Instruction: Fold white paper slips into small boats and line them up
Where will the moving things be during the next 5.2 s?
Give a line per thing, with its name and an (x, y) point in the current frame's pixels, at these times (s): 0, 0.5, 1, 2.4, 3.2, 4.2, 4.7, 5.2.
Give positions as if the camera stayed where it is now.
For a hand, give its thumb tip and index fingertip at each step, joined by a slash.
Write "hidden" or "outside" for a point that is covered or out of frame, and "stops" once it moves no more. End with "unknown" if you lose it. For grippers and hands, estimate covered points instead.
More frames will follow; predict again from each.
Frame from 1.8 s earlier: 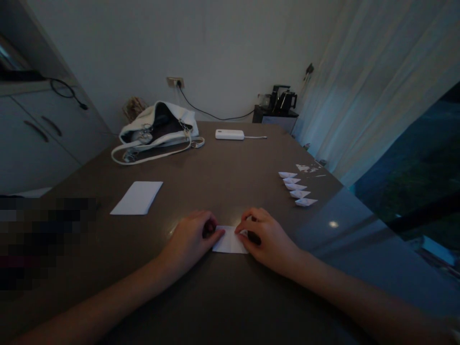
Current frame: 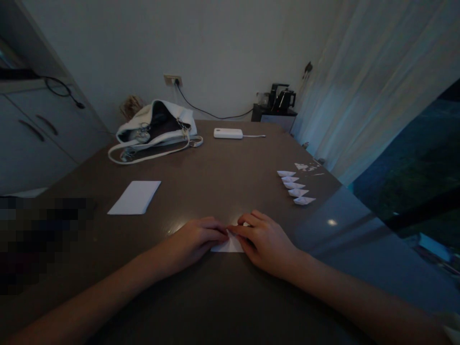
left hand: (219, 240)/(229, 244) (221, 242)/(229, 246) (223, 243)/(231, 248) (216, 241)/(215, 242) (217, 237)/(222, 238) (220, 237)/(230, 229) (209, 248)/(215, 245) (219, 239)/(226, 236)
right hand: (241, 237)/(227, 230) (240, 236)/(229, 230) (240, 236)/(229, 231) (240, 239)/(226, 232) (240, 240)/(226, 235) (239, 244)/(229, 241) (241, 244)/(230, 242) (241, 237)/(237, 230)

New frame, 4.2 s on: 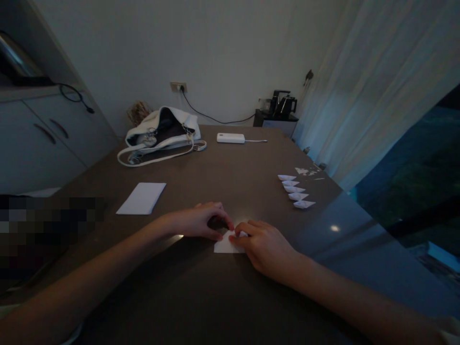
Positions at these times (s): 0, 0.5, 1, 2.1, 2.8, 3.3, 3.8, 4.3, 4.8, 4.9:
left hand: (222, 237)/(232, 230) (212, 247)/(217, 245) (222, 239)/(228, 236) (229, 249)/(234, 246) (230, 247)/(233, 247) (230, 246)/(233, 248) stops
right hand: (241, 244)/(231, 242) (243, 244)/(232, 243) (243, 237)/(239, 231) (242, 236)/(236, 236) (243, 240)/(241, 245) (243, 244)/(238, 249) stops

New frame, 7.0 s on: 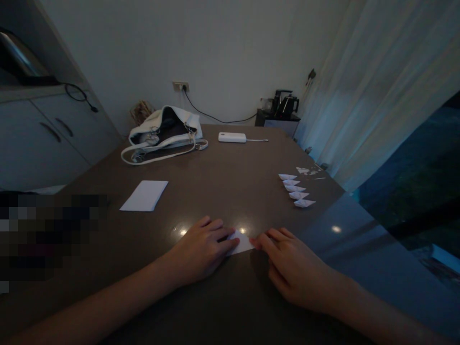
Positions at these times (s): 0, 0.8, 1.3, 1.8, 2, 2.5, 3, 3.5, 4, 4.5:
white paper slip: (241, 242) (239, 243) (235, 244) (235, 243) (235, 241) (235, 242) (236, 241) (234, 240) (236, 235) (231, 234)
left hand: (232, 250)/(239, 243) (229, 248)/(235, 235) (228, 241)/(232, 243) (227, 240)/(232, 245) (219, 247)/(226, 250) (207, 249)/(216, 255) (224, 243)/(221, 245) (223, 242)/(227, 238) (225, 238)/(231, 238) (232, 239)/(231, 241)
right hand: (270, 265)/(253, 248) (243, 254)/(241, 247) (240, 240)/(237, 244) (244, 238)/(234, 248) (253, 240)/(237, 249) (270, 238)/(253, 246) (250, 238)/(243, 231) (245, 242)/(240, 232) (239, 241)/(238, 230) (239, 244)/(238, 242)

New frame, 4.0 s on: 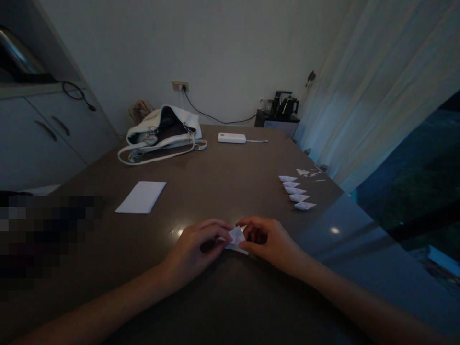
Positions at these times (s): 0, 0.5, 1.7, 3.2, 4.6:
left hand: (224, 243)/(230, 242) (231, 244)/(230, 246) (228, 236)/(228, 236) (224, 242)/(219, 246) (219, 251)/(218, 255)
right hand: (238, 245)/(237, 233) (238, 249)/(237, 246) (240, 238)/(237, 227) (244, 244)/(244, 242) (256, 246)/(250, 252)

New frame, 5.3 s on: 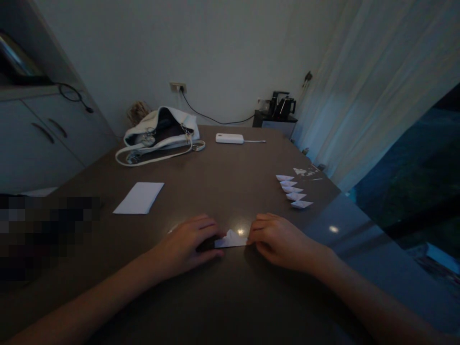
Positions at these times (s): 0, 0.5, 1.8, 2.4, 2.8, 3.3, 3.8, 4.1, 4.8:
white paper slip: (232, 240) (230, 235) (231, 248) (233, 249) (232, 248) (233, 247) (236, 246) (238, 244) (230, 230)
left hand: (219, 249)/(224, 240) (220, 240)/(226, 239) (234, 251)/(228, 247) (235, 251)/(231, 247) (235, 249)/(232, 247) (235, 246)/(229, 246) (234, 248)/(234, 241) (232, 247)/(237, 238) (226, 231)/(226, 235)
right hand: (258, 243)/(249, 249) (242, 245)/(238, 233) (229, 247)/(235, 238) (230, 244)/(233, 237) (231, 244)/(233, 237) (233, 241)/(234, 233) (235, 248)/(235, 229) (232, 246)/(238, 228) (237, 230)/(242, 225)

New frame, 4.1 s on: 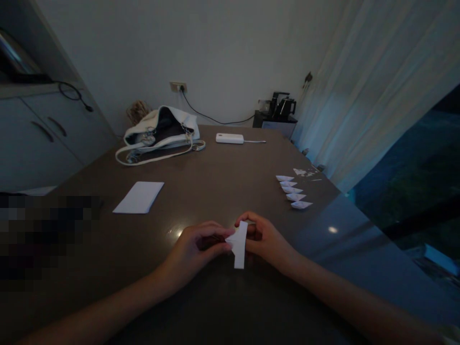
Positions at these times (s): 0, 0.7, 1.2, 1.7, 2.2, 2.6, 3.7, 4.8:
white paper slip: (238, 243) (230, 229) (230, 231) (229, 230) (230, 235) (233, 237) (233, 242) (232, 239)
left hand: (232, 246)/(236, 238) (226, 231)/(226, 234) (228, 237)/(230, 232) (230, 238)/(229, 235) (230, 238)/(229, 228) (228, 243)/(230, 236) (228, 239)/(230, 238) (228, 235)/(229, 241)
right hand: (232, 245)/(238, 227) (237, 229)/(242, 224) (232, 241)/(228, 241) (232, 240)/(228, 236) (232, 237)/(230, 236) (232, 240)/(233, 241) (233, 237)/(231, 240) (230, 243)/(234, 231)

